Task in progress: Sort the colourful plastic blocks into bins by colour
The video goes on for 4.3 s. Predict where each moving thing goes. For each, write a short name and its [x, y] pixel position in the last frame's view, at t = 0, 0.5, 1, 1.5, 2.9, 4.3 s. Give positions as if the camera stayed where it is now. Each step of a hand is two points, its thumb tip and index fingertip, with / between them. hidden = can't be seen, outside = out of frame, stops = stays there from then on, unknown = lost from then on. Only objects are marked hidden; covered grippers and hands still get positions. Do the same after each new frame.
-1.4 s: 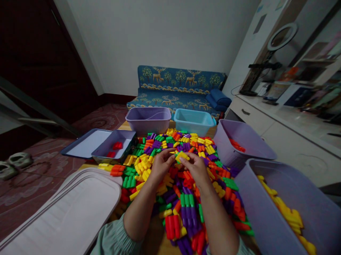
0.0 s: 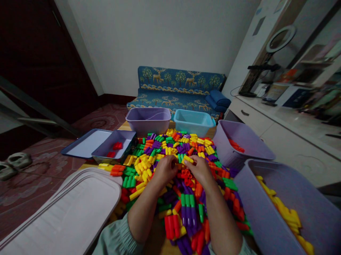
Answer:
bunch of yellow blocks: [188, 159] [185, 155] [181, 155] [192, 155] [184, 151] [283, 175]
left hand: [175, 167]/[178, 165] [175, 158]/[170, 157] [180, 158]/[175, 153] [172, 152]/[168, 150] [173, 148]/[173, 147] [172, 152]/[173, 149]
right hand: [185, 161]/[185, 161] [184, 155]/[183, 161] [180, 155]/[176, 158] [190, 156]/[189, 153] [183, 151]/[183, 151] [284, 178]/[276, 169]

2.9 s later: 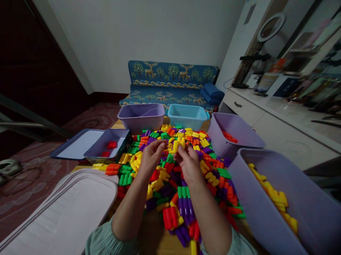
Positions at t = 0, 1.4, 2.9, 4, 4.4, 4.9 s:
bunch of yellow blocks: [178, 145] [272, 161] [268, 159] hidden hidden hidden
left hand: [167, 143]/[167, 142] [167, 147]/[168, 144] [169, 148]/[170, 146] [149, 161]/[149, 156] [157, 167]/[165, 162] [150, 174]/[156, 169]
right hand: [177, 145]/[178, 145] [272, 164]/[265, 156] [273, 159]/[259, 153] [165, 176]/[164, 168] [169, 176]/[164, 164] [176, 166]/[174, 164]

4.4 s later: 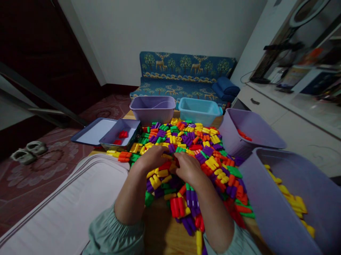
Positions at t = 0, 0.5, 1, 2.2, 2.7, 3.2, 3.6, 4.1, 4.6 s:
bunch of red blocks: hidden hidden hidden [186, 141] [192, 140] [193, 141] [186, 141] [182, 143] [179, 145]
left hand: [167, 159]/[174, 155] [160, 165]/[165, 160] [165, 163]/[171, 157] [185, 145]/[179, 151] [170, 144]/[173, 136] [181, 155]/[188, 153] [175, 140]/[181, 135] [170, 134]/[182, 135] [177, 143]/[178, 140]
right hand: [178, 168]/[173, 157] [185, 159]/[183, 158] [184, 164]/[181, 160] [191, 139]/[192, 139] [193, 141]/[196, 140] [195, 141]/[195, 138] [192, 140]/[194, 137] [188, 145]/[184, 137] [185, 146]/[180, 140]

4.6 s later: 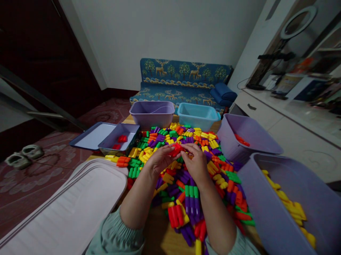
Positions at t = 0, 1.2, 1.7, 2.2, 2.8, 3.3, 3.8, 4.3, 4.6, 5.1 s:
bunch of red blocks: [177, 149] [178, 147] [181, 149] [184, 146] [150, 133] [126, 137] [126, 140] [125, 143] stops
left hand: [176, 148]/[176, 145] [178, 152]/[181, 140] [179, 152]/[183, 138] [184, 152]/[183, 142] [149, 134]/[149, 134] [125, 136]/[121, 138] unknown
right hand: [183, 151]/[179, 145] [178, 150]/[179, 142] [177, 153]/[181, 145] [183, 147]/[181, 148] [182, 149]/[181, 143] [180, 150]/[179, 144] [181, 149]/[180, 145] [197, 148]/[196, 145] [193, 161]/[192, 157] [187, 182]/[191, 181]

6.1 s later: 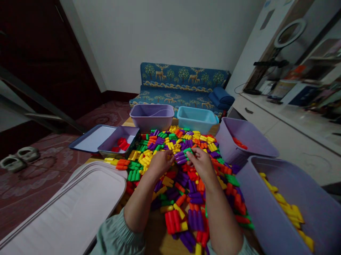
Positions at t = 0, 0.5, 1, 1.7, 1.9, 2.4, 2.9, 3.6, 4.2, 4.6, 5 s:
bunch of green blocks: [188, 152] [191, 151] [206, 148] [188, 155] [188, 155] [188, 154] [187, 153] [189, 152] [186, 150] [184, 151] [184, 151]
purple block: [181, 157] [184, 155] [173, 156] hidden hidden hidden hidden hidden hidden hidden hidden
left hand: [175, 157]/[173, 158] [186, 162]/[182, 152] [179, 158]/[175, 158] [176, 155]/[174, 158] [175, 157]/[177, 156] [178, 165]/[180, 155] [179, 160]/[177, 155] [180, 152]/[176, 147] [177, 145]/[181, 145] [183, 153]/[181, 146] [183, 152]/[181, 147]
right hand: [187, 151]/[188, 152] [190, 150]/[190, 151] [205, 147]/[203, 149] [188, 150]/[186, 152] [189, 150]/[187, 152] [190, 149]/[188, 152] [186, 154]/[187, 153] [190, 150]/[188, 150] [188, 149]/[186, 148] [186, 149]/[184, 150] [185, 150]/[183, 150]

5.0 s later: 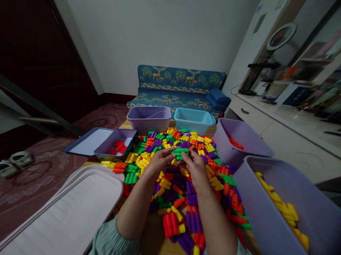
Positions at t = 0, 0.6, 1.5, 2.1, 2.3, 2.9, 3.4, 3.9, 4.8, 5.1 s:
bunch of green blocks: [181, 153] [179, 152] [177, 153] [177, 152] [177, 152] [177, 152] [179, 150] [194, 123] hidden hidden
left hand: [180, 154]/[178, 148] [176, 149]/[174, 146] [180, 158]/[179, 147] [180, 156]/[177, 148] [181, 156]/[177, 148] [181, 156]/[177, 148] [181, 153]/[176, 145] [188, 122]/[187, 119] [176, 166]/[179, 158] [171, 167]/[176, 158]
right hand: [182, 152]/[181, 152] [182, 152]/[180, 153] [177, 156]/[176, 152] [178, 155]/[177, 154] [178, 156]/[177, 154] [177, 156]/[177, 154] [178, 154]/[179, 152] [194, 121]/[193, 122] [186, 153]/[182, 146] [185, 156]/[181, 149]

